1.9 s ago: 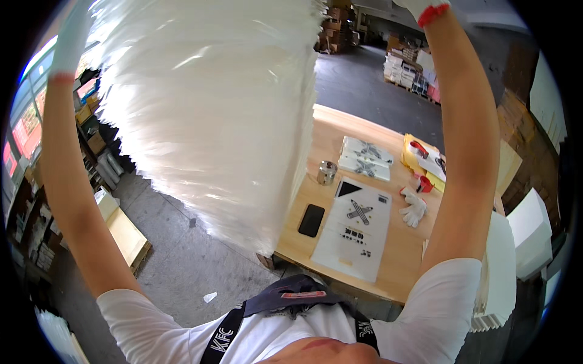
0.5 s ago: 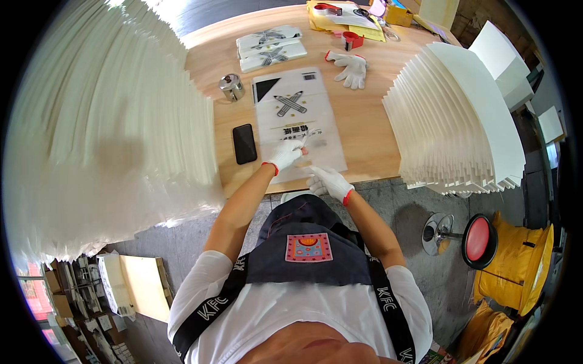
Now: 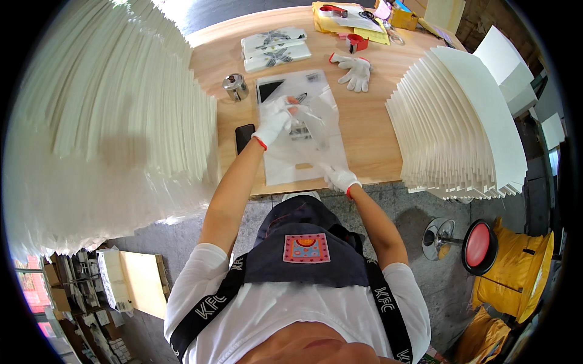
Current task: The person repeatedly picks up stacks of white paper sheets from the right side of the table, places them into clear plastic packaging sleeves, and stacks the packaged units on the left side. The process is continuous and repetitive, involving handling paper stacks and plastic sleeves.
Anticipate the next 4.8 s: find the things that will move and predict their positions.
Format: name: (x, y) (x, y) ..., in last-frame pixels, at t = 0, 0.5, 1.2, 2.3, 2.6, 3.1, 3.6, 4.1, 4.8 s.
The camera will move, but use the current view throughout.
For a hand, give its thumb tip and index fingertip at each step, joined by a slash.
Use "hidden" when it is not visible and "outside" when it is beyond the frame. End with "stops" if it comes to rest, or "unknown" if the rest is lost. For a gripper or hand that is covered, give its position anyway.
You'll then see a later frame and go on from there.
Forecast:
clear printed plastic sleeve: (301, 126) (302, 123) (304, 124) (304, 124) (301, 124) (314, 129) (321, 130) (311, 154) (319, 155)
bundle of white paper sheets: (487, 111) (487, 111) (494, 117) (437, 132) (345, 177) (345, 177) (326, 148) (313, 169) (320, 152)
left hand: (295, 111)/(294, 104) (307, 130)/(307, 119) (392, 138)/(404, 125) (388, 220)/(399, 180) (299, 146)/(294, 121) (334, 212)/(338, 206) (337, 173)/(342, 169) (276, 191)/(271, 191) (279, 210)/(277, 208)
right hand: (324, 166)/(324, 169) (299, 156)/(297, 146) (496, 191)/(501, 176) (404, 182)/(405, 172) (368, 219)/(372, 213) (359, 171)/(352, 171) (325, 181)/(328, 163) (355, 198)/(360, 195) (363, 205)/(363, 205)

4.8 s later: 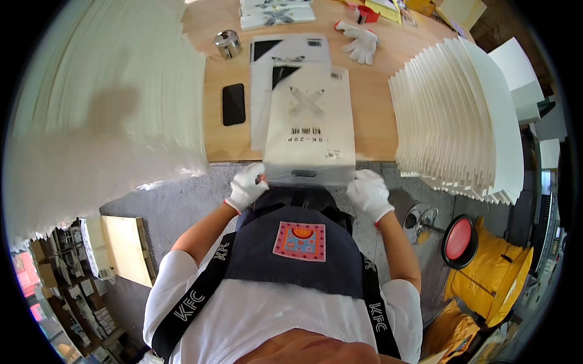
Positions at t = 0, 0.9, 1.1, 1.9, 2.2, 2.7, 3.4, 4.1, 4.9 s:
clear printed plastic sleeve: (310, 124) (314, 117) (317, 25) hidden hidden hidden hidden hidden hidden
bundle of white paper sheets: (312, 121) (317, 111) (317, 16) hidden hidden hidden hidden hidden hidden
clear printed plastic sleeve: (264, 86) (264, 86) (264, 86) (264, 86) (264, 86) (264, 86) (295, 86) (301, 86) (307, 90)
left hand: (262, 179)/(261, 176) (295, 127)/(292, 126) (322, 95)/(320, 77) unknown
right hand: (353, 183)/(352, 182) (335, 161)/(333, 152) (328, 112)/(307, 99) unknown

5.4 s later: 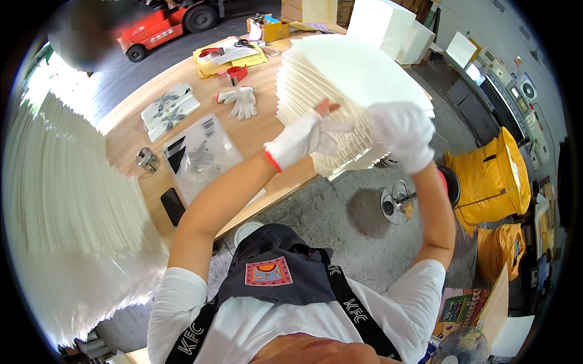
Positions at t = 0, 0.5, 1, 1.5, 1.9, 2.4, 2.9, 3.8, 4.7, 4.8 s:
clear printed plastic sleeve: (210, 164) (210, 164) (199, 173) (193, 203) (216, 171) (203, 182) (225, 200) (233, 192) hidden hidden
bundle of white paper sheets: (364, 73) (320, 143) (255, 192) (262, 208) (248, 193) (228, 210) (235, 213) (231, 187) hidden hidden
left hand: (331, 114)/(340, 116) (282, 170)/(270, 149) (207, 183)/(196, 170) (244, 215)/(252, 204) (240, 200)/(246, 190) (237, 202)/(240, 195) (216, 251)/(212, 255) (222, 244)/(226, 246) unknown
right hand: (379, 122)/(373, 108) (327, 162)/(329, 135) (289, 217)/(289, 209) (271, 214)/(275, 211) (252, 189)/(250, 182) (248, 205)/(242, 189) (281, 220)/(289, 218) (293, 205)/(296, 207) (74, 29)/(48, 55) unknown

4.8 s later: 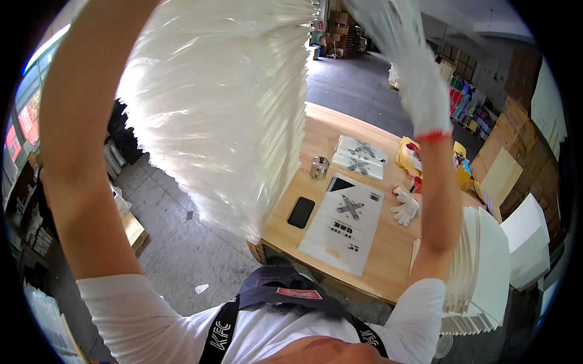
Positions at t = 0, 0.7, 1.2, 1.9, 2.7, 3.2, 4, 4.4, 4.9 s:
clear printed plastic sleeve: (344, 222) (344, 222) (344, 222) (356, 221) (363, 218) (382, 226) (382, 226) (382, 226) (352, 224)
bundle of white paper sheets: (493, 264) (493, 264) (493, 264) (493, 264) (493, 264) (493, 264) (474, 282) (432, 291) (376, 278)
left hand: outside (107, 20)/(113, 13) (262, 272)/(263, 272) (340, 244)/(338, 247) (367, 228)/(371, 227) (377, 226)/(385, 208) (458, 265)/(455, 274) (404, 277)/(418, 253) (331, 235)/(340, 217)
right hand: (426, 51)/(396, 35) outside (339, 255)/(332, 256) (344, 272)/(337, 274) (341, 234)/(346, 230) (391, 281)/(396, 270) (446, 300)/(452, 293) (432, 306)/(446, 292) (371, 301)/(378, 294)

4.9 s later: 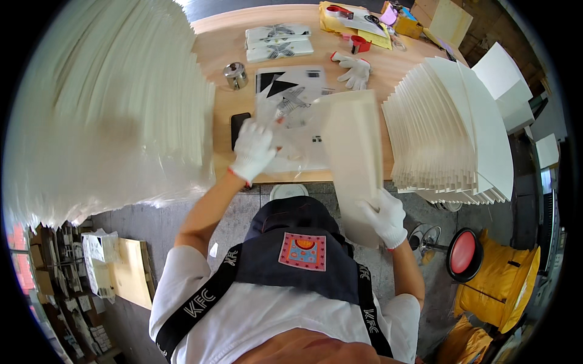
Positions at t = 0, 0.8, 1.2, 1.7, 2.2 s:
clear printed plastic sleeve: (291, 126) (296, 112) (303, 118) (293, 125) (300, 169)
bundle of white paper sheets: (355, 164) (324, 172) (318, 149) (301, 164) (301, 169)
left hand: (279, 145)/(277, 120) (311, 196)/(314, 199) (340, 174)/(350, 173) (295, 178)/(299, 174) (265, 232)/(262, 230)
right hand: (362, 202)/(366, 191) (340, 169)/(330, 164) (312, 161)/(320, 149) (335, 165)/(344, 154) (341, 235)/(345, 238)

